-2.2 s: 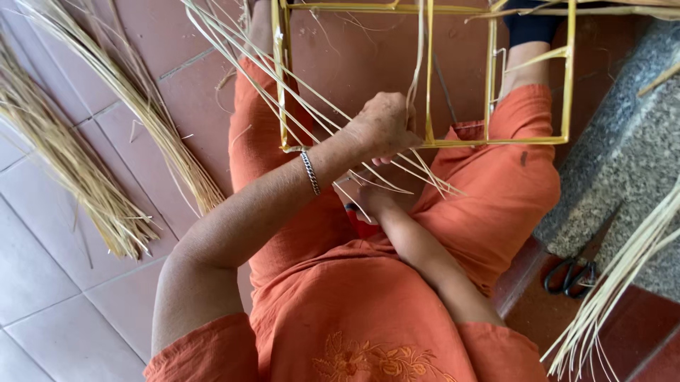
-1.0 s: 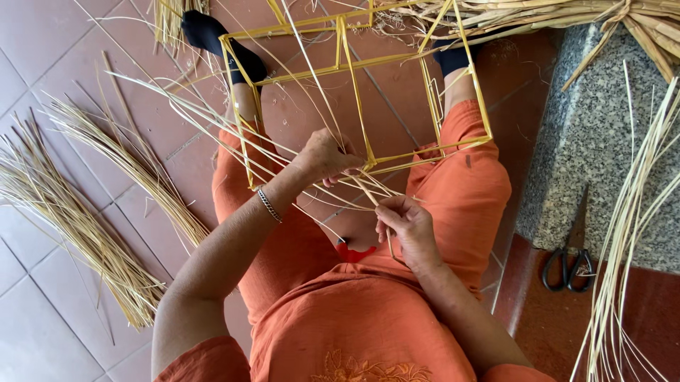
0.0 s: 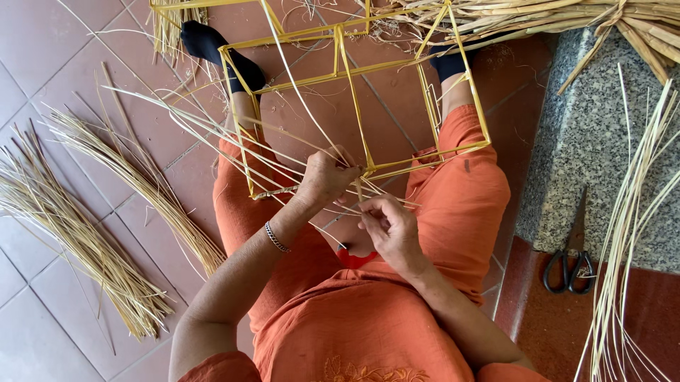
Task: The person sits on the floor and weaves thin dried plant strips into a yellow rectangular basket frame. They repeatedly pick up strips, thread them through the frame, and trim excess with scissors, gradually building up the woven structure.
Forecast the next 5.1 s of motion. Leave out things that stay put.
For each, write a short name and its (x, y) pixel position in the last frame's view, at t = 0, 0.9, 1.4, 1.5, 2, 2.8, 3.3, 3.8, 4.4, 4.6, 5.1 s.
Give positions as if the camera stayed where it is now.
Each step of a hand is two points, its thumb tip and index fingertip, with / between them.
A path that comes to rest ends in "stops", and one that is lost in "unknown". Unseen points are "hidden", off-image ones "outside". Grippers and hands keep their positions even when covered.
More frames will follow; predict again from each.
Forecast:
short flat tan plant strip: (360, 196) (356, 146) (364, 179) (362, 180) (397, 204) (382, 188) (373, 177) (381, 177) (380, 185) (380, 188) (383, 176)
left hand: (360, 167)/(352, 169) (365, 172)/(359, 157) (358, 180)/(357, 171) (356, 179)/(357, 171) (363, 179)/(358, 168) (361, 180)/(358, 169) (361, 181)/(360, 176) (361, 182)/(355, 159) (364, 181)/(374, 169) (360, 182)/(371, 178) (334, 181)/(327, 156)
right hand: (364, 213)/(364, 207) (357, 121)/(357, 117) (365, 191)/(368, 180) (363, 193)/(366, 182) (392, 203)/(391, 201) (353, 126)/(358, 126) (380, 178)/(381, 174) (390, 183)/(392, 178) (394, 146)/(402, 137) (386, 184)/(394, 183) (394, 167)/(405, 171)

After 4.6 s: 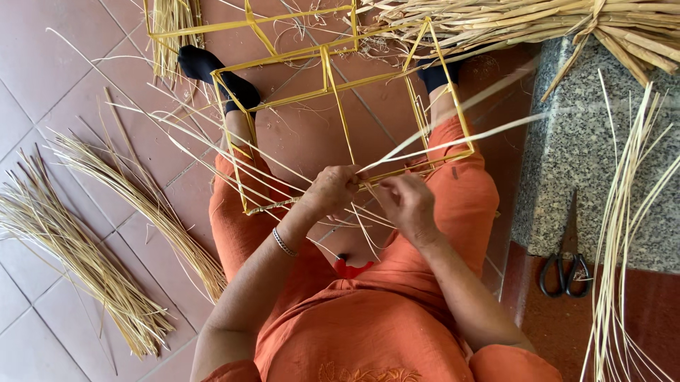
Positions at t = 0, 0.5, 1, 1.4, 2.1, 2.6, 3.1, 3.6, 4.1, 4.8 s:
yellow rectangular basket frame: (341, 119) (341, 115) (338, 122) (337, 110) (338, 118) (331, 121) (332, 103) (339, 96) (341, 93) (339, 100)
short flat tan plant strip: (372, 189) (373, 176) (387, 172) (384, 186) (363, 184) (374, 181) (385, 178) (380, 179) stops
long thin pale plant strip: hidden hidden hidden hidden hidden hidden hidden hidden (649, 217) (635, 230)
left hand: (352, 183)/(364, 180) (326, 183)/(318, 159) (364, 191)/(371, 177) (356, 176)/(366, 174) (349, 187)/(371, 175) (347, 185)/(365, 173) (363, 168)/(367, 162) (361, 161)/(360, 155) stops
right hand: (378, 184)/(385, 183) (383, 167)/(394, 171) (408, 148)/(419, 142) (526, 224)/(532, 223) (354, 191)/(357, 173) (346, 188)/(347, 189) (402, 203)/(403, 193) (581, 267)/(587, 269) (622, 278)/(624, 280) (623, 282)/(627, 284)

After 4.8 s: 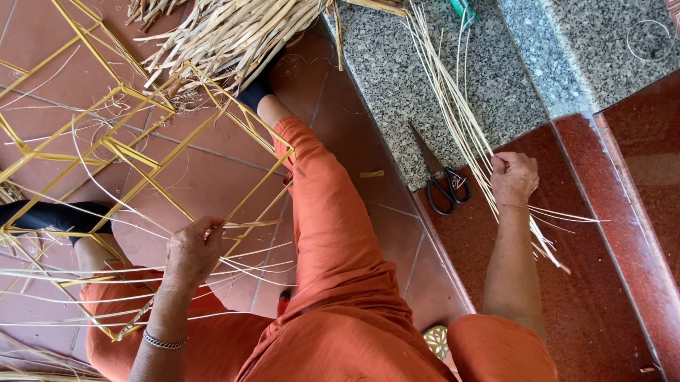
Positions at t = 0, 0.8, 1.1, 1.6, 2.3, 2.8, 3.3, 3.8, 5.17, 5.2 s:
yellow rectangular basket frame: (159, 193) (158, 193) (156, 202) (170, 208) (160, 209) (162, 204) (157, 203) (151, 196) (134, 198) (134, 198)
short flat tan plant strip: (250, 224) (247, 224) (254, 226) (256, 234) hidden hidden hidden hidden (182, 206) (186, 203)
long thin pale plant strip: (473, 117) (455, 113) (282, 168) (220, 213) outside (111, 329) (121, 320) (243, 191) (424, 132) (424, 132)
left hand: (224, 228)/(221, 222) (221, 229)/(221, 222) (227, 233)/(228, 224) (228, 229)/(234, 227) outside (57, 359)/(72, 344) (96, 329)/(110, 316) (209, 191)/(215, 184) (177, 250)/(171, 249) (177, 249)/(172, 248)
right hand: (495, 159)/(497, 159) (464, 155)/(464, 148) (324, 216)/(320, 218) (251, 236)/(253, 237) (246, 229)/(237, 237) (254, 221)/(249, 231) (254, 222)/(250, 232) (248, 236)/(237, 228) (466, 155)/(467, 154) (477, 155)/(478, 156)

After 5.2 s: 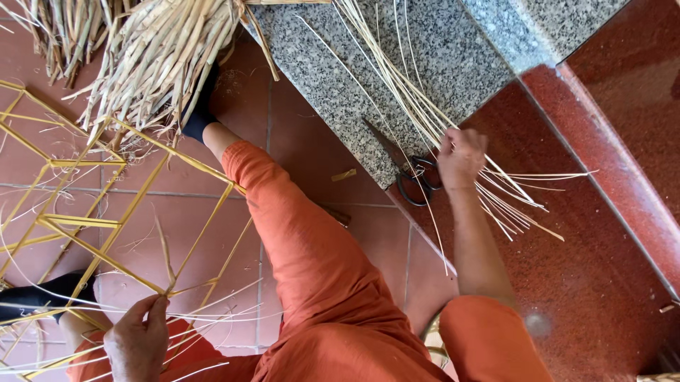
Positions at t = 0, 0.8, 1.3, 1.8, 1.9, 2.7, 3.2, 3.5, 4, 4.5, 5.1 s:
yellow rectangular basket frame: (106, 260) (96, 264) (137, 259) (131, 265) (128, 266) (117, 278) (119, 274) (124, 266) (136, 263) (135, 264) (131, 271)
short flat tan plant strip: (165, 249) (178, 250) (190, 246) (206, 269) (206, 268) (197, 283) (180, 254) (171, 238) (216, 273) (220, 279) (217, 273)
long thin pale plant strip: (412, 103) (304, 151) outside outside outside (101, 256) (133, 251) (133, 255) (133, 256) (132, 255) (111, 284)
left hand: (162, 298)/(158, 298) (166, 302)/(152, 292) outside outside outside (166, 270)/(169, 275) (197, 272)/(177, 272) (196, 271)/(192, 264) (202, 273)/(200, 265) stops
right hand: (444, 133)/(446, 134) (345, 206)/(342, 202) (221, 262)/(210, 239) (188, 279)/(187, 275) (200, 278)/(198, 275) (203, 277)/(205, 273) (159, 264)/(169, 257) (188, 250)/(192, 241) (222, 272)/(221, 269) (222, 280)/(222, 281) (220, 287)/(225, 287)

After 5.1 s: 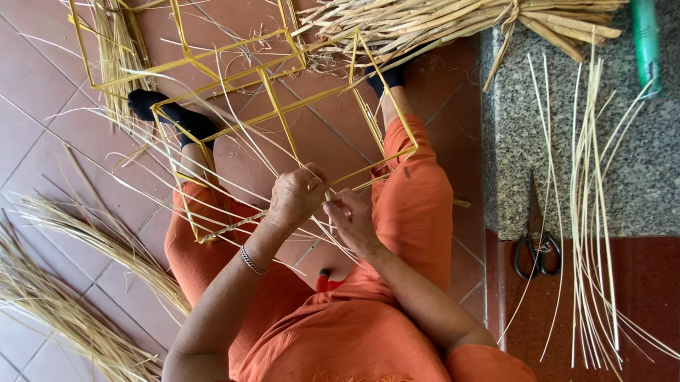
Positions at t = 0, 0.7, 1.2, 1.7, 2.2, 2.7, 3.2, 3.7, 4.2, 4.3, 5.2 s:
yellow rectangular basket frame: (285, 140) (291, 139) (287, 140) (289, 141) (288, 142) (297, 130) (296, 119) (301, 120) (294, 126) (287, 128) (291, 140)
short flat tan plant strip: (333, 193) (342, 185) (345, 183) (339, 189) (346, 192) (344, 189) hidden hidden hidden hidden hidden
long thin pale plant strip: (266, 138) (300, 114) (317, 113) (292, 117) (310, 116) (276, 126) (284, 143) (282, 135) (273, 135) (267, 133) (266, 143)
long thin pale plant strip: (559, 212) (559, 212) (559, 212) (559, 212) (559, 212) (559, 212) (559, 212) (566, 203) (511, 161) (431, 150) (224, 176)
left hand: (326, 183)/(325, 178) (333, 196)/(325, 178) (331, 189)/(334, 184) (338, 190)/(333, 173) (337, 194)/(339, 186) (324, 185)/(322, 182) (340, 174)/(342, 172) (342, 173)/(344, 170) (346, 177)/(349, 172) (344, 179)/(346, 174) (132, 156)/(141, 149)
right hand: (328, 206)/(330, 209) (356, 178)/(352, 169) (355, 158)/(360, 158) (355, 180)/(349, 175) (354, 186)/(360, 186) (361, 188)/(367, 190) (538, 213)/(544, 211) (558, 234)/(563, 232) (503, 207)/(506, 207) (444, 207)/(447, 205) (359, 201)/(357, 199)

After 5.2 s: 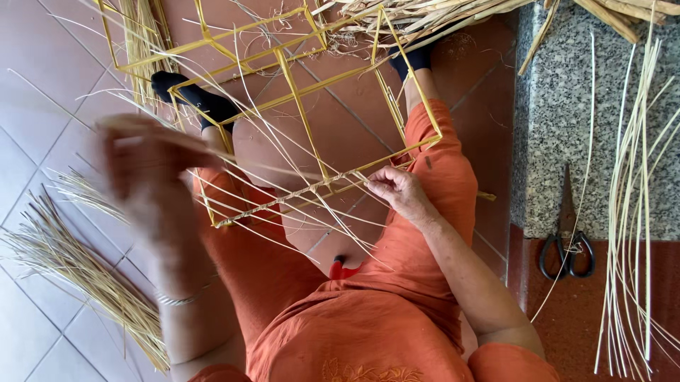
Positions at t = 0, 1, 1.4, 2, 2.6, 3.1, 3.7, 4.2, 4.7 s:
long thin pale plant strip: (228, 159) (311, 100) (318, 115) (298, 102) (323, 97) (298, 105) (271, 79) (259, 92) (265, 111)
long flat tan plant strip: hidden hidden hidden hidden hidden hidden hidden (473, 21) (448, 12)
left hand: (137, 137)/(147, 131) (349, 159)/(349, 158) (350, 160)/(345, 154) (354, 169)/(355, 162) (352, 169)/(354, 166) (361, 162)/(359, 156) (356, 163)/(357, 159) (360, 169)/(361, 164) (360, 169)/(358, 168)
right hand: (372, 186)/(370, 183) (369, 187)/(368, 184) (370, 168)/(368, 174) (363, 178)/(362, 173) (355, 185)/(363, 179) (358, 180)/(358, 183) (431, 119)/(423, 129) (421, 39)/(422, 21) (381, 18)/(369, 7)

